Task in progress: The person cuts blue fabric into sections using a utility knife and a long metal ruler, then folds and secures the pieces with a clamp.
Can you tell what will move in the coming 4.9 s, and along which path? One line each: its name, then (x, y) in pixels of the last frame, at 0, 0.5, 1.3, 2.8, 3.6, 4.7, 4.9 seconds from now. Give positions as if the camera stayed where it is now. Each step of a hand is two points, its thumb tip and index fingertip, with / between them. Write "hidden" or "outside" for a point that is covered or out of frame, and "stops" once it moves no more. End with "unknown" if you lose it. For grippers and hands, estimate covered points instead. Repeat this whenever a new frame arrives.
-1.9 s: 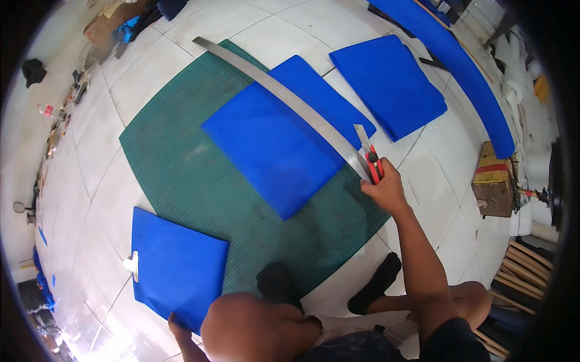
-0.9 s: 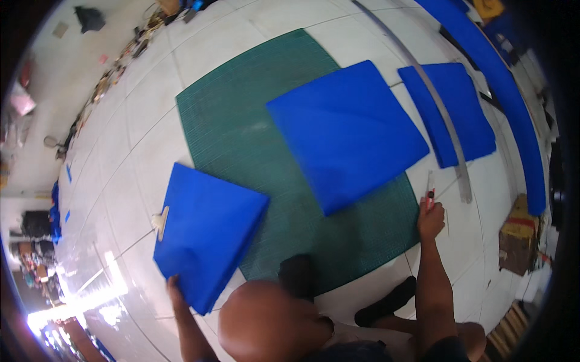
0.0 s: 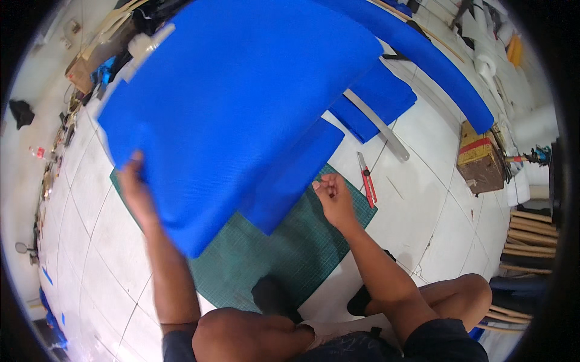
metal bulldog clamp: (148, 43) (208, 116) (213, 117) (177, 253) (165, 288) (159, 290) (159, 290)
folded blue fabric stack: (231, 113) (259, 149) (262, 152) (220, 211) (225, 207) stops
left hand: (138, 157)/(141, 151) (223, 185)/(220, 176) (207, 181)/(200, 182) (176, 251)/(178, 252) (159, 289)/(165, 288) (175, 235)/(175, 236) (182, 229)/(182, 235)
right hand: (315, 186)/(322, 179) (295, 180)/(303, 188) (299, 176)/(303, 186) (262, 173)/(269, 163) (261, 173)/(269, 163) (254, 164)/(268, 153) (251, 164)/(265, 155)

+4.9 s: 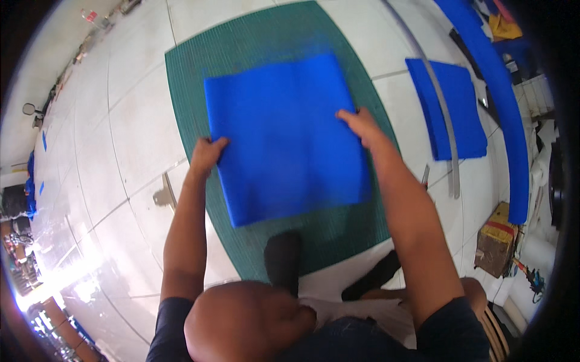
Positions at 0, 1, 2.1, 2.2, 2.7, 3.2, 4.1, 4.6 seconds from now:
folded blue fabric stack: (285, 138) (249, 59) (250, 55) (257, 61) (278, 121) (278, 119) (281, 126) (283, 127)
left hand: (225, 140)/(219, 145) (181, 122)/(165, 109) (186, 105)/(174, 100) (185, 94)/(179, 93) (222, 120)/(220, 125) (219, 120)/(216, 126) (219, 125)/(213, 127) (214, 152)/(202, 136)
right hand: (336, 114)/(348, 113) (334, 88)/(350, 71) (337, 65)/(348, 53) (339, 50)/(344, 42) (321, 94)/(336, 94) (326, 92)/(336, 93) (334, 105)/(342, 106) (348, 132)/(356, 115)

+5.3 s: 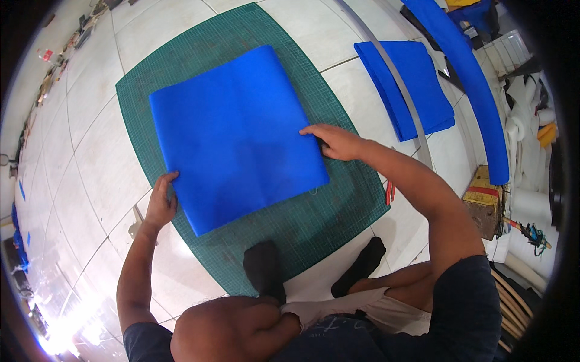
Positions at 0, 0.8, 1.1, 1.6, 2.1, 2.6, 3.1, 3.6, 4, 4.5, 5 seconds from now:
folded blue fabric stack: (236, 138) (200, 109) (211, 96) (213, 101) (210, 94) (199, 102) (186, 74) (216, 150) (233, 150) (214, 147) (206, 153)
left hand: (171, 194)/(175, 174) (119, 167)/(116, 148) (116, 140)/(116, 127) (134, 161)/(121, 141) (139, 154)/(124, 140) (137, 154)/(123, 140) (103, 108)/(107, 106) (181, 90)/(178, 85) (195, 96)/(186, 84) (174, 93)/(156, 82) (168, 184)/(165, 184)
right hand: (321, 146)/(302, 133) (312, 76)/(311, 56) (329, 48)/(320, 43) (327, 93)/(334, 64) (320, 82)/(328, 59) (324, 82)/(336, 58) (308, 42)/(319, 32) (256, 196)/(262, 191) (252, 192)/(260, 191) (267, 167)/(279, 139) (289, 135)/(301, 119)

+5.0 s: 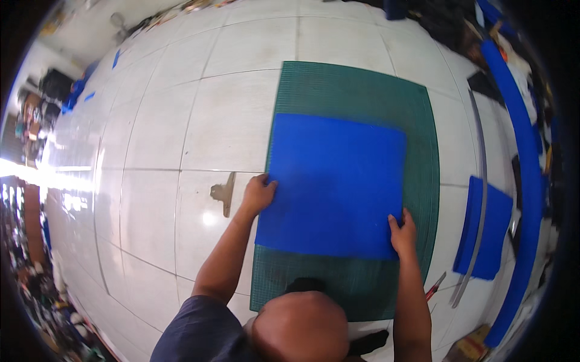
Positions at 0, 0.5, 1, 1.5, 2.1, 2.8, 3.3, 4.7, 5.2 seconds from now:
long metal ruler: (484, 192) (484, 192) (484, 192) (484, 192) (481, 214) (477, 231) (394, 196) (366, 188) (364, 187)
folded blue fabric stack: (333, 186) (321, 188) (297, 198) (343, 186) (351, 185) (338, 189) (334, 193) (340, 197) (337, 199)
left hand: (276, 181)/(270, 177) (272, 179)/(270, 175) (208, 191)/(208, 186) (337, 228)/(338, 206) (338, 227)/(337, 203) (369, 158)/(373, 128) (372, 143)/(376, 130) (379, 153)/(384, 132) (374, 166)/(382, 130)
right hand: (391, 216)/(404, 209) (406, 212)/(412, 206) (425, 210)/(431, 203) (461, 299)/(467, 294) (449, 285)/(462, 284) (440, 320)/(441, 321) (358, 314)/(367, 314) (357, 306)/(362, 307) (358, 309)/(363, 308)

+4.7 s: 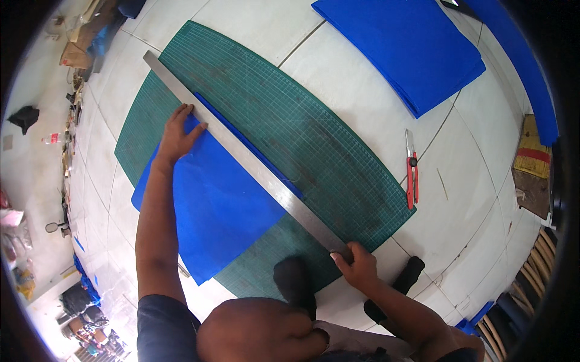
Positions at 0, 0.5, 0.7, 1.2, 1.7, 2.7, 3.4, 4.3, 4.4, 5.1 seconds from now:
long metal ruler: (237, 151) (235, 153) (234, 154) (235, 154) (244, 157) (236, 132) (234, 131) (242, 139) stops
red utility knife: (412, 168) (412, 168) (412, 168) (412, 168) (412, 166) (203, 95) (215, 115) (278, 157) (265, 145) (188, 94)
folded blue fabric stack: (217, 192) (217, 196) (217, 196) (217, 195) (219, 197) (198, 185) (193, 187) (208, 189) (207, 186) (196, 186)
left hand: (202, 125)/(190, 105) (211, 139)/(188, 105) (211, 139)/(187, 104) (212, 140)/(187, 105) (215, 140)/(192, 108) (238, 155)/(205, 110) (237, 157)/(203, 111) (237, 158)/(200, 112) (238, 157)/(201, 111) (238, 156)/(207, 108)
right hand: (334, 257)/(347, 247) (335, 260)/(346, 250) (334, 259)/(345, 251) (336, 257)/(346, 250) (397, 180)/(413, 173) (215, 111)/(224, 103) (229, 131)/(239, 123) (299, 186)/(306, 174) (285, 171)/(292, 160) (195, 108)/(212, 104)

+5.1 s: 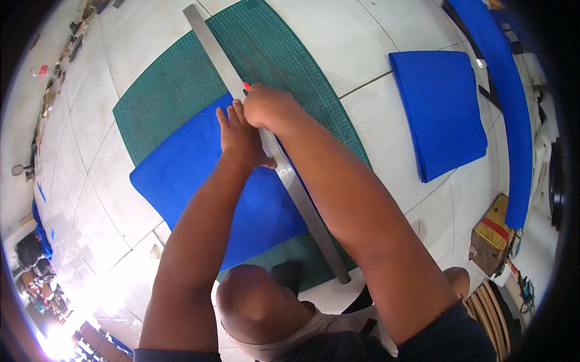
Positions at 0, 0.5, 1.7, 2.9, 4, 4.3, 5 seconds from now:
long metal ruler: (267, 138) (277, 156) (268, 140) (266, 146) (266, 141) (263, 141) (267, 150)
red utility knife: (247, 87) (328, 229) (251, 90) (249, 92) (340, 192) (293, 173) (437, 187)
folded blue fabric stack: (217, 181) (233, 186) (218, 182) (215, 183) (232, 192) (231, 189) (227, 196)
thin blue fabric strips: hidden hidden hidden hidden (287, 160) (270, 130) (394, 179)
left hand: (271, 165)/(253, 103) (268, 165)/(244, 103) (270, 165)/(249, 104) (269, 164)/(250, 104) (265, 166)/(240, 103) stops
right hand: (249, 105)/(263, 104) (334, 250)/(340, 240) (253, 114)/(266, 112) (246, 108)/(263, 108) (340, 218)/(348, 210) (295, 189)/(305, 180) (420, 187)/(422, 180)

